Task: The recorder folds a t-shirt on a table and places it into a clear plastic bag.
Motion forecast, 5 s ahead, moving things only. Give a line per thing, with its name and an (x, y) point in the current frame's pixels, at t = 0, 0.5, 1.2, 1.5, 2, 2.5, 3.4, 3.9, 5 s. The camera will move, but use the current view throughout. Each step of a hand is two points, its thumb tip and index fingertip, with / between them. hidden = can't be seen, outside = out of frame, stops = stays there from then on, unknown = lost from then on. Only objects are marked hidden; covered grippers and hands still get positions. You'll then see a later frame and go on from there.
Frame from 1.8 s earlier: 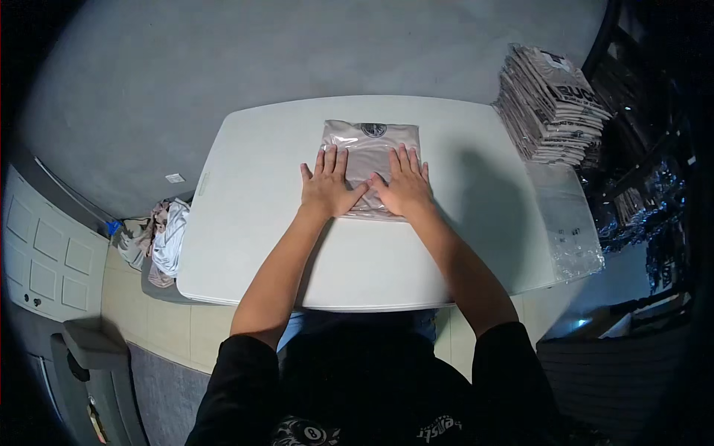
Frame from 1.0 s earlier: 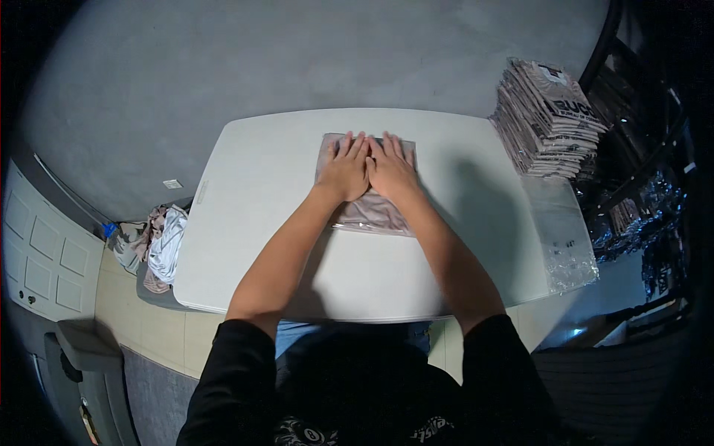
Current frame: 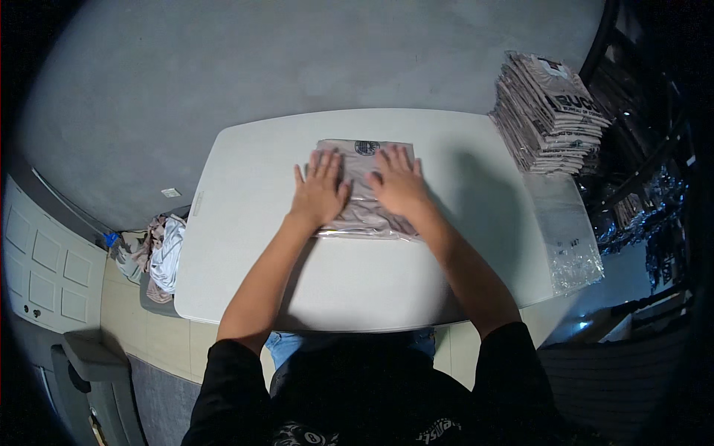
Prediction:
folded beige t-shirt in clear plastic bag: (364, 187) (360, 186) (370, 137) (393, 187) (415, 218) (418, 215) (546, 91) stops
left hand: (345, 182)/(332, 154) (323, 239)/(317, 205) (304, 150)/(285, 124) (341, 198)/(345, 190) (383, 198)/(371, 194) (408, 195)/(406, 178) (542, 81)/(535, 82) (552, 97)/(531, 83) (546, 74)/(508, 57)
right hand: (374, 175)/(388, 153) (363, 246)/(367, 196) (428, 112)/(418, 105) (443, 142)/(435, 141) (481, 214)/(489, 231) (456, 227)/(458, 231) (585, 109)/(587, 96) (591, 99)/(593, 94) (588, 105)/(592, 107)

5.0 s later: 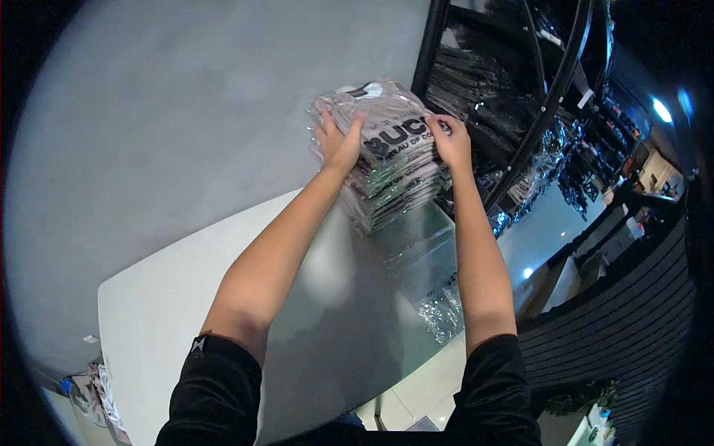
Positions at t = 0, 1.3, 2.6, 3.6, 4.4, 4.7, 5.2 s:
folded beige t-shirt in clear plastic bag: (379, 119) (390, 114) hidden (110, 284) stops
loose beige t-shirt with white inside: (110, 400) (110, 400) (112, 395) (44, 314) (151, 314) (167, 300) (149, 324)
left hand: (361, 113)/(320, 109) (352, 136)/(347, 136) (131, 393)/(122, 394) unknown
right hand: (427, 120)/(436, 118) (441, 113)/(453, 109) (122, 378)/(119, 376) (82, 248)/(78, 228) (258, 176)/(258, 151) (245, 191)/(239, 179) (164, 275)/(168, 257)

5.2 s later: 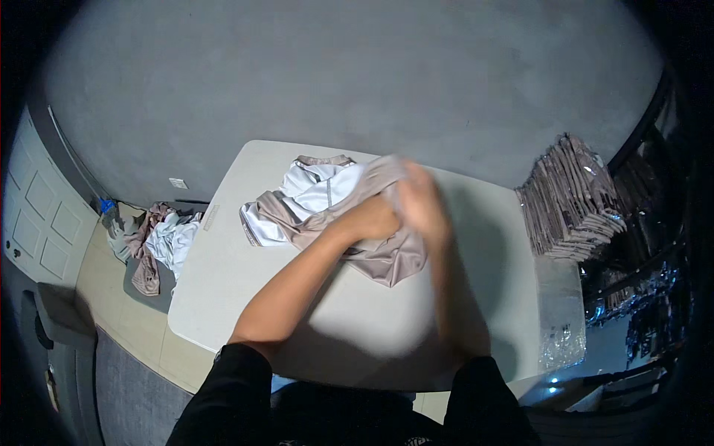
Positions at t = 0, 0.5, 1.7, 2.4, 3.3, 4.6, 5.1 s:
loose beige t-shirt with white inside: (340, 212) (300, 255) (368, 199) (373, 230) (374, 230) (391, 224) (394, 232)
left hand: (399, 221)/(398, 219) (348, 191)/(350, 188) (266, 113)/(259, 94) (377, 180)/(384, 136) (342, 118)/(357, 120) (452, 293)/(465, 286) (347, 159)/(346, 170)
right hand: (393, 180)/(397, 168) (391, 160)/(369, 172) (496, 146)/(485, 146) (380, 200)/(384, 162) (369, 200)/(376, 191) (404, 208)/(395, 199) (439, 190)/(429, 178)

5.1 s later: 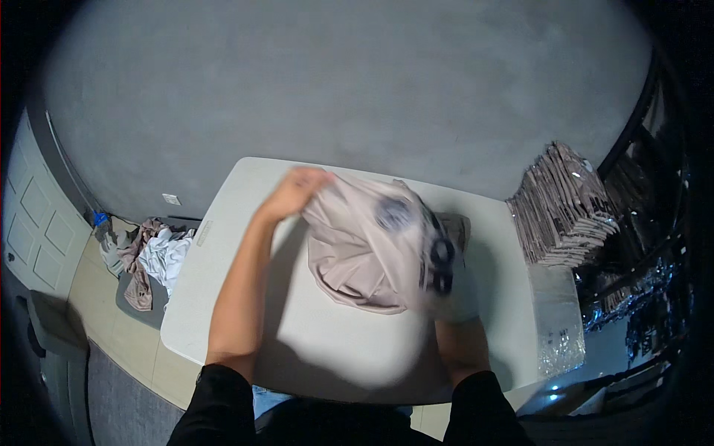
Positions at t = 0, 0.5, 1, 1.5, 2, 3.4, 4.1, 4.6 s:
loose beige t-shirt with white inside: (379, 245) (345, 232) (344, 243) (320, 262) (319, 250) (353, 282) (354, 284) (366, 261)
left hand: (329, 175)/(329, 187) (232, 177)/(247, 185) (341, 163)/(346, 162) (299, 170)/(304, 192) (281, 207)/(286, 209) (203, 284)/(207, 280) (304, 188)/(287, 191) (262, 136)/(265, 135)
right hand: (422, 201)/(412, 191) (491, 180)/(497, 173) (418, 169)/(425, 149) (362, 237)/(365, 210) (408, 236)/(413, 233) (520, 278)/(518, 264) (417, 241)/(419, 233) (487, 198)/(491, 200)

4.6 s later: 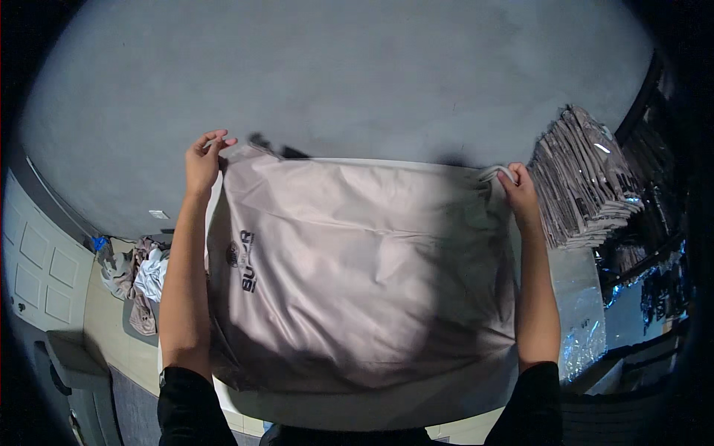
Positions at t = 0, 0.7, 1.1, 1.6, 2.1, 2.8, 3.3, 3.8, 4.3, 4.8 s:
loose beige t-shirt with white inside: (363, 268) (354, 289) (356, 306) (367, 272) (360, 337) (354, 283) (370, 272) (369, 280) (360, 321) (380, 103)
left hand: (226, 138)/(231, 136) (218, 343)/(208, 337) (173, 325)/(185, 319) (222, 318)/(213, 284) (170, 348)/(176, 352) (189, 240)/(202, 221) (208, 286)/(199, 290) (191, 297)/(192, 297) (154, 283)/(162, 284) unknown
right hand: (500, 178)/(504, 179) (505, 302)/(520, 289) (526, 292)/(528, 290) (524, 271)/(525, 258) (537, 310)/(546, 276) (545, 230)/(533, 220) (534, 246)/(536, 227) (532, 255)/(540, 231) (528, 278)/(539, 235) (596, 64)/(597, 56)

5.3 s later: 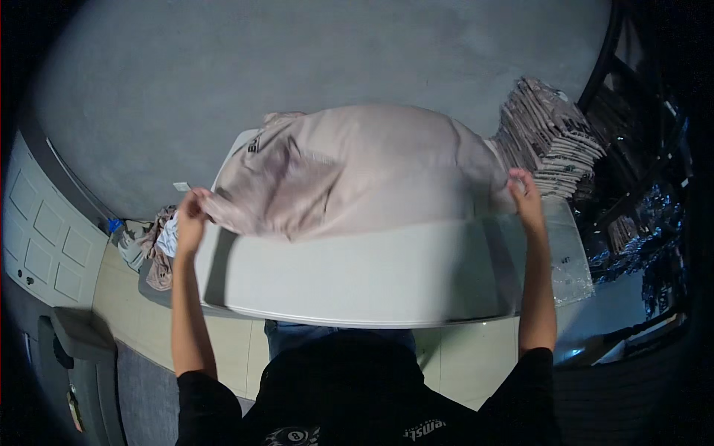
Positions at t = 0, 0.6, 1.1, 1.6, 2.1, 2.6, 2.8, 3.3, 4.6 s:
loose beige t-shirt with white inside: (363, 169) (349, 205) (341, 215) (366, 213) (351, 227) (347, 227) (348, 226) (346, 203) (351, 200)
left hand: (205, 208)/(207, 194) (245, 259)/(233, 253) (213, 298)/(206, 283) (207, 272)/(196, 258) (209, 314)/(196, 305) (190, 302)/(177, 298) (183, 249)/(170, 241) (221, 225)/(214, 230) (213, 214)/(209, 219)
right hand: (510, 181)/(510, 173) (512, 234)/(508, 218) (509, 246)/(504, 233) (506, 240)/(507, 214) (515, 300)/(518, 286) (523, 300)/(528, 292) (534, 266)/(535, 255) (488, 197)/(485, 203) (479, 185)/(483, 192)

